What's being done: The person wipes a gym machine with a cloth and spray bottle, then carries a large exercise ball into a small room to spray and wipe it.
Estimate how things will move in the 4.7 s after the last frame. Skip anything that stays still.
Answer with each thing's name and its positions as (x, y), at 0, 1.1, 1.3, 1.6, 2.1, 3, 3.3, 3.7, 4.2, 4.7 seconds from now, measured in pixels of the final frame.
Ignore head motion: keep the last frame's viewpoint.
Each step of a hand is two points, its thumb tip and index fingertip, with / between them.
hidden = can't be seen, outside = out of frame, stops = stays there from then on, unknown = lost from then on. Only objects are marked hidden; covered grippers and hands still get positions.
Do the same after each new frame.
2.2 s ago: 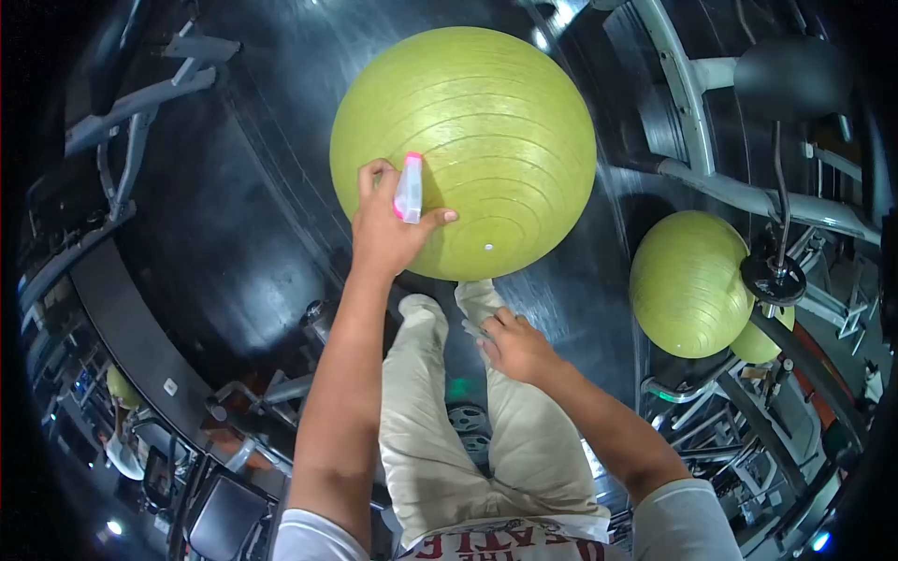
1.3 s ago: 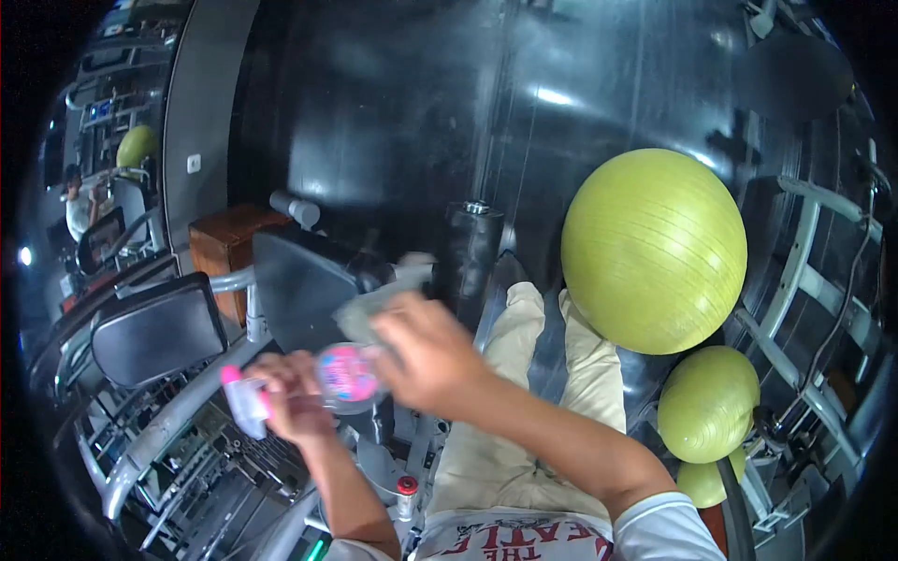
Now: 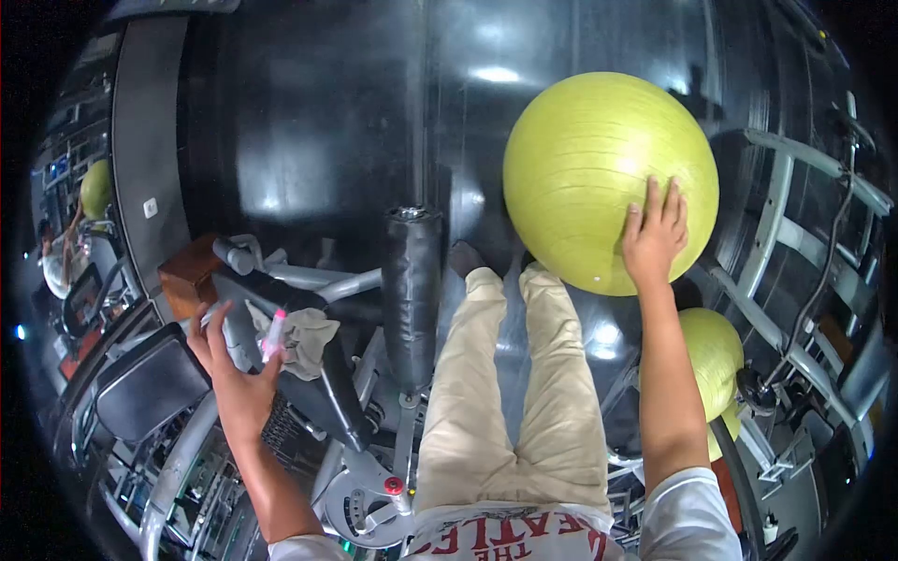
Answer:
large yellow-green exercise ball: (610, 184) (610, 198) (612, 199) (611, 202) (595, 200) (595, 348) (595, 409) (518, 552) outside hidden
left hand: (276, 356)/(227, 304) (514, 201)/(489, 212) (519, 197)/(517, 214) (504, 196)/(493, 206) (503, 199)/(488, 207) (239, 209)/(359, 175) unknown
right hand: (633, 208)/(651, 179) (714, 222)/(711, 213) (719, 232)/(705, 222) (737, 224)/(725, 212) (703, 236)/(677, 229) unknown

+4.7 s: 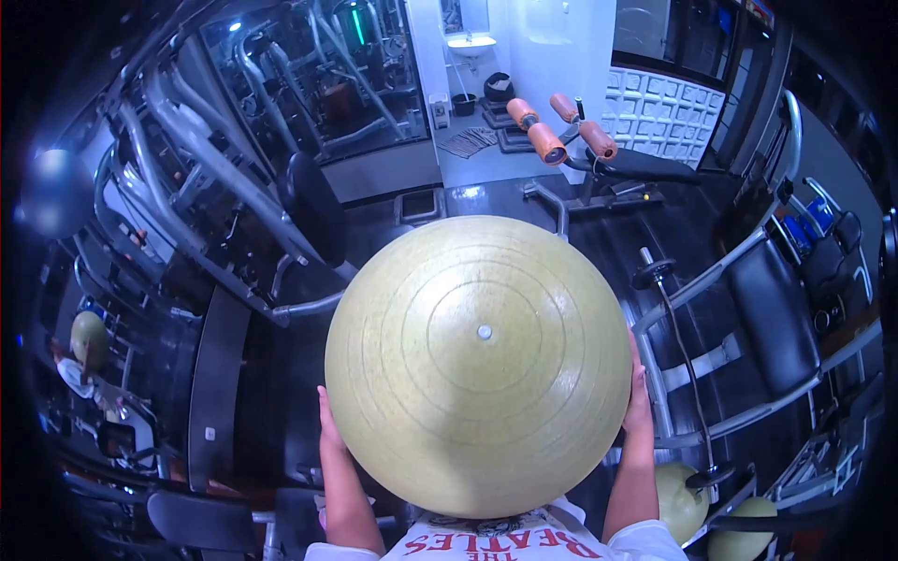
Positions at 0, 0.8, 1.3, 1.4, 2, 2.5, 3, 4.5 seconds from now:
large yellow-green exercise ball: (478, 366) (487, 266) (474, 190) (483, 180) (498, 136) (469, 114) (474, 88) (461, 62)
left hand: (313, 385)/(351, 368) (349, 303)/(364, 298) (360, 218)/(372, 217) (371, 202)/(383, 202) (404, 163)/(408, 167) (381, 151)/(396, 158) (402, 103)/(409, 110) (418, 63)/(417, 71)
right hand: (646, 366)/(623, 339) (622, 252)/(604, 241) (594, 178)/(585, 178) (600, 174)/(592, 176) (586, 123)/(577, 125) (542, 90)/(540, 94) (538, 76)/(537, 83) (509, 55)/(510, 63)

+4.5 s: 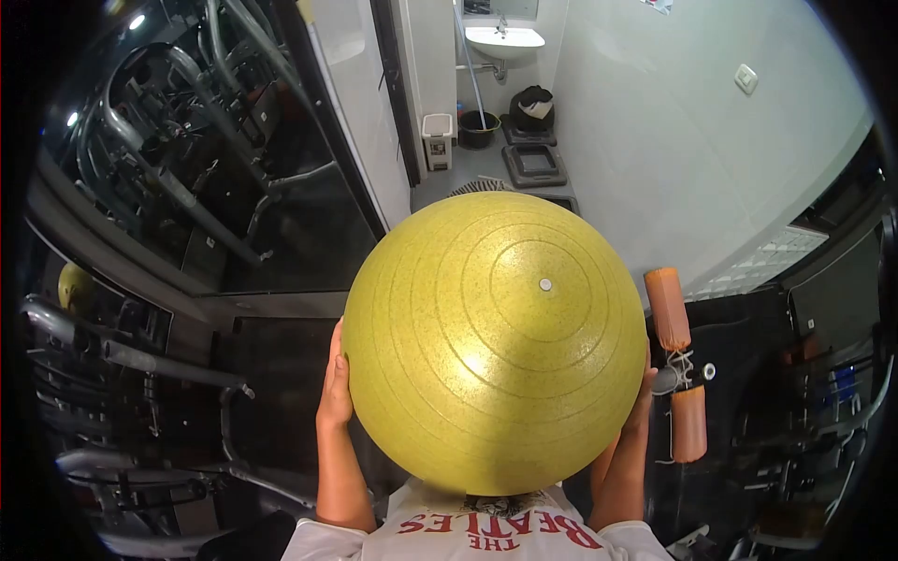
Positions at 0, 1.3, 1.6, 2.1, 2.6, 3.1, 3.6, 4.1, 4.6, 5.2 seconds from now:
large yellow-green exercise ball: (494, 342) (513, 181) (510, 162) (499, 124) (490, 113) (485, 108) (507, 97) (526, 106) (536, 128) (543, 127)
left hand: (331, 353)/(344, 317) (417, 111)/(421, 120) (421, 100)/(423, 107) (408, 91)/(416, 100) (409, 87)/(424, 92) (413, 83)/(423, 88) (455, 60)/(458, 77) (486, 66)/(481, 77) (509, 82)/(498, 95) (521, 90)/(511, 99)
right hand: (660, 369)/(641, 330) (627, 150)/(620, 153) (618, 131)/(610, 133) (596, 81)/(589, 87) (559, 62)/(562, 70) (549, 69)/(555, 75) (565, 64)/(567, 66) (575, 72)/(580, 86) (588, 106)/(586, 116) (586, 109)/(586, 117)

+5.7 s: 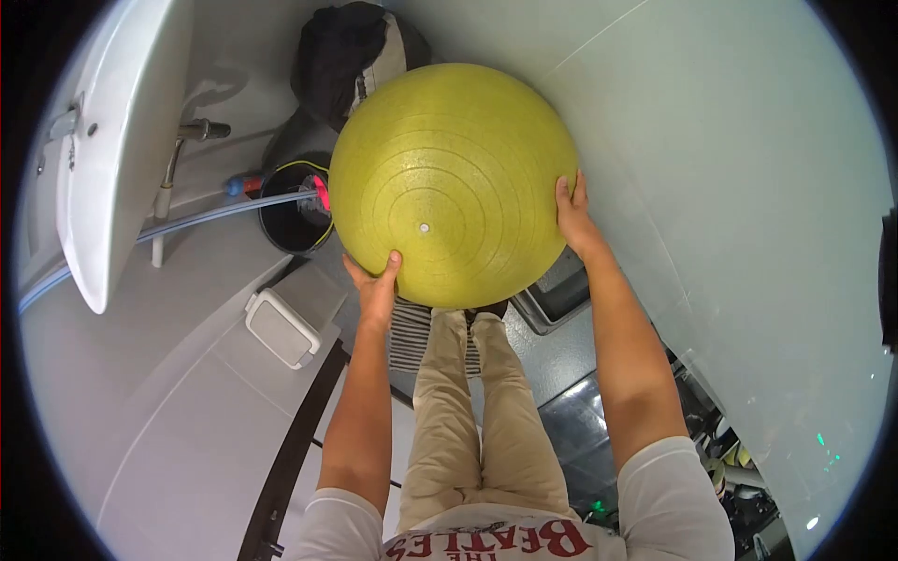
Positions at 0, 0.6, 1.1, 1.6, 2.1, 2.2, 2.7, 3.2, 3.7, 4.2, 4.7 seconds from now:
large yellow-green exercise ball: (455, 185) (449, 185) (449, 188) (474, 185) (474, 185) (474, 185) (474, 185) (474, 185) (474, 185) hidden hidden
left hand: (399, 250)/(346, 258) (416, 254)/(351, 252) (409, 270)/(344, 262) (483, 426)/(474, 383) outside outside outside outside outside outside outside
right hand: (558, 175)/(582, 172) (570, 179)/(567, 188) (468, 274)/(511, 213) (499, 397)/(512, 343) outside/(599, 552) outside outside outside outside outside outside

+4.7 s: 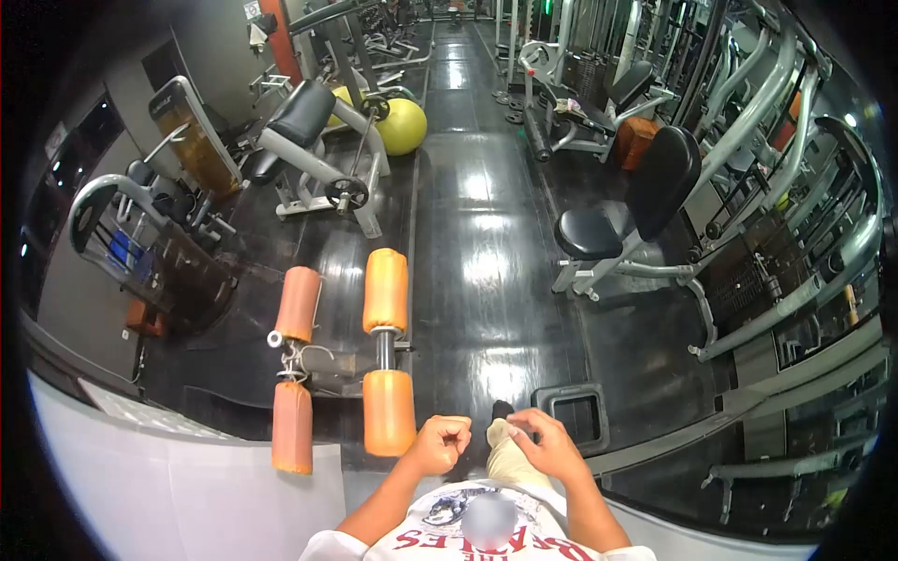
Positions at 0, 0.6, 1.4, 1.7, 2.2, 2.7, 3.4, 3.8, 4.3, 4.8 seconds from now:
clear spray bottle with pink nozzle: (570, 105) (570, 105) (570, 105) (570, 105) (570, 105) (570, 105) (570, 105) (574, 104) (574, 108) (560, 89)
gray cleaning cloth: (561, 107) (561, 107) (561, 107) (561, 107) (561, 107) (561, 107) (561, 107) (562, 106) (565, 112) (552, 87)
left hand: (458, 450)/(454, 450) (488, 276)/(484, 270) (464, 146)/(461, 138) (477, 118)/(477, 112) (482, 83)/(485, 78) (496, 56)/(495, 53) (546, 61)/(545, 59) (551, 68)/(549, 69) (553, 69)/(551, 70) (559, 65)/(548, 63)
right hand: (511, 432)/(511, 418) (546, 263)/(543, 257) (509, 143)/(509, 143) (517, 119)/(516, 119) (519, 80)/(518, 82) (519, 56)/(519, 59) (564, 73)/(565, 74) (563, 98)/(574, 95) (569, 102)/(568, 101) (560, 76)/(557, 78)

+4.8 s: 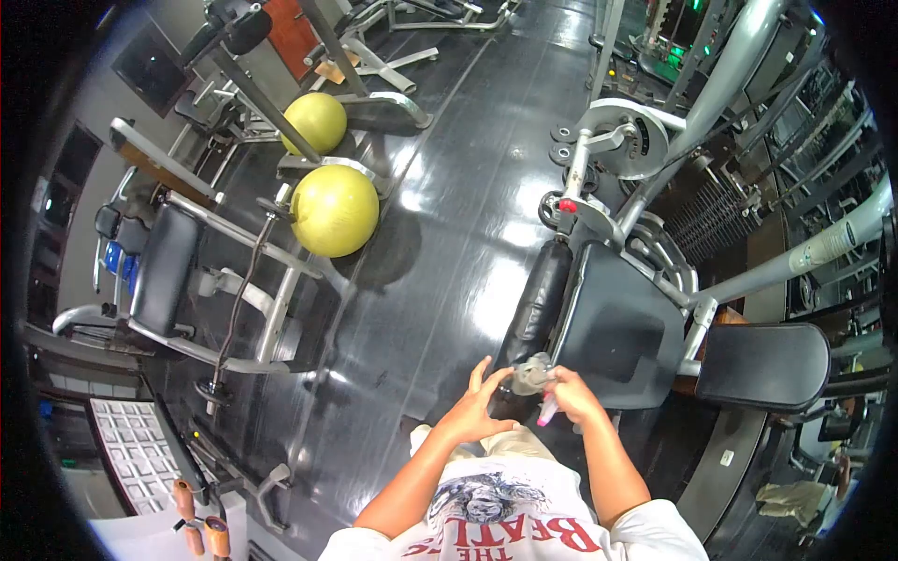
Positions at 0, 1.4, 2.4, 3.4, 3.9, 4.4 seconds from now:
yellow-green exercise ball: (334, 210) (334, 210) (334, 210) (348, 211) (381, 234) (412, 275)
clear spray bottle with pink nozzle: (543, 388) (324, 227) (381, 135) (408, 166) (410, 178) (407, 225)
gray cleaning cloth: (526, 376) (317, 245) (335, 188) (348, 198) (387, 249) (401, 293)
left hand: (517, 426)/(510, 373) (305, 230)/(297, 206) (330, 173)/(321, 171) (342, 193)/(331, 192) (378, 235)/(372, 239) (392, 286)/(387, 288)
right hand: (546, 387)/(541, 381) (292, 225)/(292, 188) (354, 124)/(355, 114) (381, 163)/(378, 152) (379, 175)/(371, 170) (372, 222)/(366, 216)

